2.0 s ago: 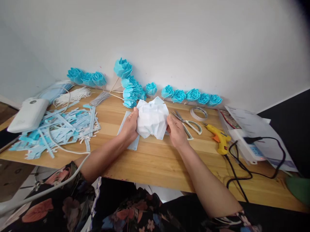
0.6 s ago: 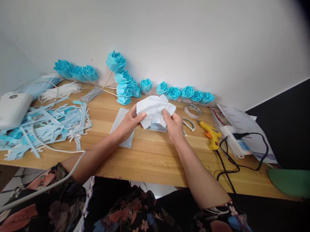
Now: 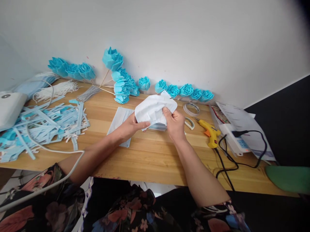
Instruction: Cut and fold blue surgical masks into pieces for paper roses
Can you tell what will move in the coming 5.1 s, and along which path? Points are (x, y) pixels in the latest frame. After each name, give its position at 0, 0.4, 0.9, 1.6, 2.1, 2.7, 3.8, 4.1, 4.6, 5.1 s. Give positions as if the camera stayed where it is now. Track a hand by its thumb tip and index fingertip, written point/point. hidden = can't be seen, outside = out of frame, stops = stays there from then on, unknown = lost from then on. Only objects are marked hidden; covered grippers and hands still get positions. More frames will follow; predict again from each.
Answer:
white and pale blue pleated surgical mask: (155, 110) (154, 110) (154, 110) (150, 109) (148, 110) (148, 109) (152, 111) stops
left hand: (153, 123)/(151, 120) (152, 123)/(150, 119) (149, 124)/(150, 116) (150, 120)/(151, 110) (150, 117)/(149, 106) (150, 119)/(149, 103) (150, 121)/(150, 114) (150, 122)/(150, 114) stops
right hand: (164, 108)/(162, 114) (164, 108)/(163, 115) (163, 110)/(163, 115) (157, 116)/(153, 120) (151, 119)/(150, 122) (153, 119)/(157, 126) (152, 118)/(154, 125) (155, 116)/(156, 124) (153, 117)/(153, 120) (151, 118)/(151, 122)

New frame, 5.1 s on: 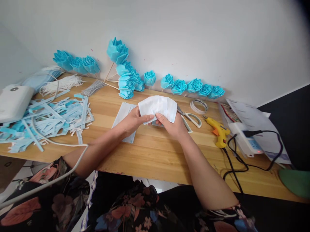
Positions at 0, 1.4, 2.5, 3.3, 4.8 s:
white and pale blue pleated surgical mask: (157, 108) (157, 105) (157, 115) (157, 122) (154, 133)
left hand: (157, 116)/(158, 108) (158, 115)/(154, 113) (148, 102)/(153, 103) (150, 106)/(148, 114) (160, 130)/(150, 132)
right hand: (156, 114)/(156, 118) (158, 114)/(160, 119) (170, 112)/(163, 107) (173, 106)/(177, 117) (166, 109)/(166, 116)

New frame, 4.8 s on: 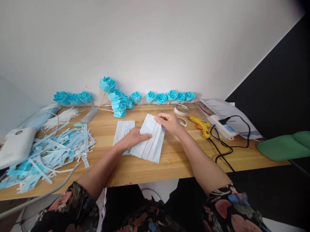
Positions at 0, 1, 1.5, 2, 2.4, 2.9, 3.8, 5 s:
left hand: (154, 136)/(147, 140) (146, 122)/(148, 125) (148, 125)/(148, 126) (147, 123)/(147, 126) (147, 124)/(147, 126) (148, 124)/(146, 127) (143, 119)/(144, 125) (148, 125)/(144, 129)
right hand: (154, 118)/(156, 124) (150, 122)/(150, 124) (150, 124)/(156, 130) (150, 124)/(158, 129) (149, 125)/(156, 129) (150, 124)/(153, 128) (147, 124)/(146, 124) (148, 125)/(151, 128)

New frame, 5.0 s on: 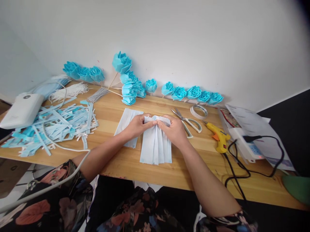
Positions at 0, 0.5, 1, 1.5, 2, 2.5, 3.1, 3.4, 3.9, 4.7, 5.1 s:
white and pale blue pleated surgical mask: (156, 140) (156, 142) (158, 138) (154, 135) (156, 140) (157, 139) (157, 133) (154, 127) (156, 129) (156, 132) (151, 125)
left hand: (158, 122)/(152, 124) (157, 124)/(150, 125) (156, 119)/(148, 122) (155, 116)/(154, 117) (157, 119)/(154, 122) (158, 119)/(152, 123) (154, 115)/(154, 117) (149, 110)/(147, 115) (147, 108)/(149, 115) (149, 110)/(146, 118) (143, 104)/(146, 107)
right hand: (158, 121)/(159, 125) (159, 121)/(160, 125) (161, 117)/(162, 119) (160, 117)/(158, 115) (157, 121)/(161, 126) (159, 119)/(162, 123) (163, 114)/(164, 118) (170, 110)/(171, 117) (173, 108)/(174, 118) (171, 109)/(173, 118) (167, 112)/(163, 119)

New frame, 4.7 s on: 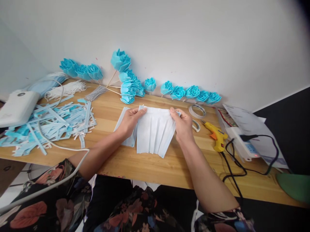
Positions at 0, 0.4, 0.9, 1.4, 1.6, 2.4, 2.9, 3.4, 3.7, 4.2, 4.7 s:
white and pale blue pleated surgical mask: (155, 131) (150, 124) (160, 119) (162, 117) (161, 115) (153, 100) (156, 98) (152, 102) (155, 100) (155, 99) (160, 110)
left hand: (148, 108)/(145, 117) (142, 103)/(146, 105) (152, 113)/(152, 119) (147, 107)/(153, 114) (153, 114)/(156, 118) (145, 106)/(144, 109) (146, 104)/(144, 110) (144, 105)/(143, 112) (144, 105)/(144, 113) (141, 101)/(144, 105) (148, 109)/(146, 118)
right hand: (171, 108)/(172, 117) (166, 110)/(162, 118) (177, 106)/(179, 120) (179, 106)/(181, 119) (180, 106)/(177, 117) (169, 109)/(175, 122) (172, 108)/(177, 122) (164, 112)/(170, 124) (168, 110)/(173, 123) (172, 109)/(174, 120) (172, 108)/(169, 110)

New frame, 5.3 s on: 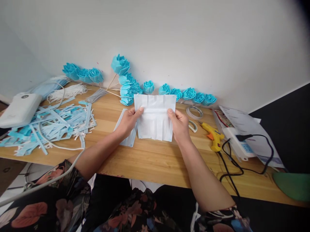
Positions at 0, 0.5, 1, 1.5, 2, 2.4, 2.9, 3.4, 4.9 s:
white and pale blue pleated surgical mask: (155, 117) (154, 115) (154, 120) (156, 121) (154, 124) (154, 115) (152, 114) (146, 116) (153, 111)
left hand: (145, 108)/(146, 113) (142, 105)/(144, 113) (141, 106)/(146, 113) (145, 107)/(152, 112) (151, 121)/(152, 119) (129, 100)/(151, 106) (144, 114)/(148, 110) (139, 108)/(141, 109) (150, 116)/(153, 115)
right hand: (169, 110)/(168, 119) (168, 110)/(166, 116) (166, 111)/(163, 113) (167, 110)/(164, 115) (164, 113)/(162, 114) (168, 110)/(167, 109) (165, 111)/(164, 110) (158, 115)/(158, 116) (175, 107)/(172, 103)

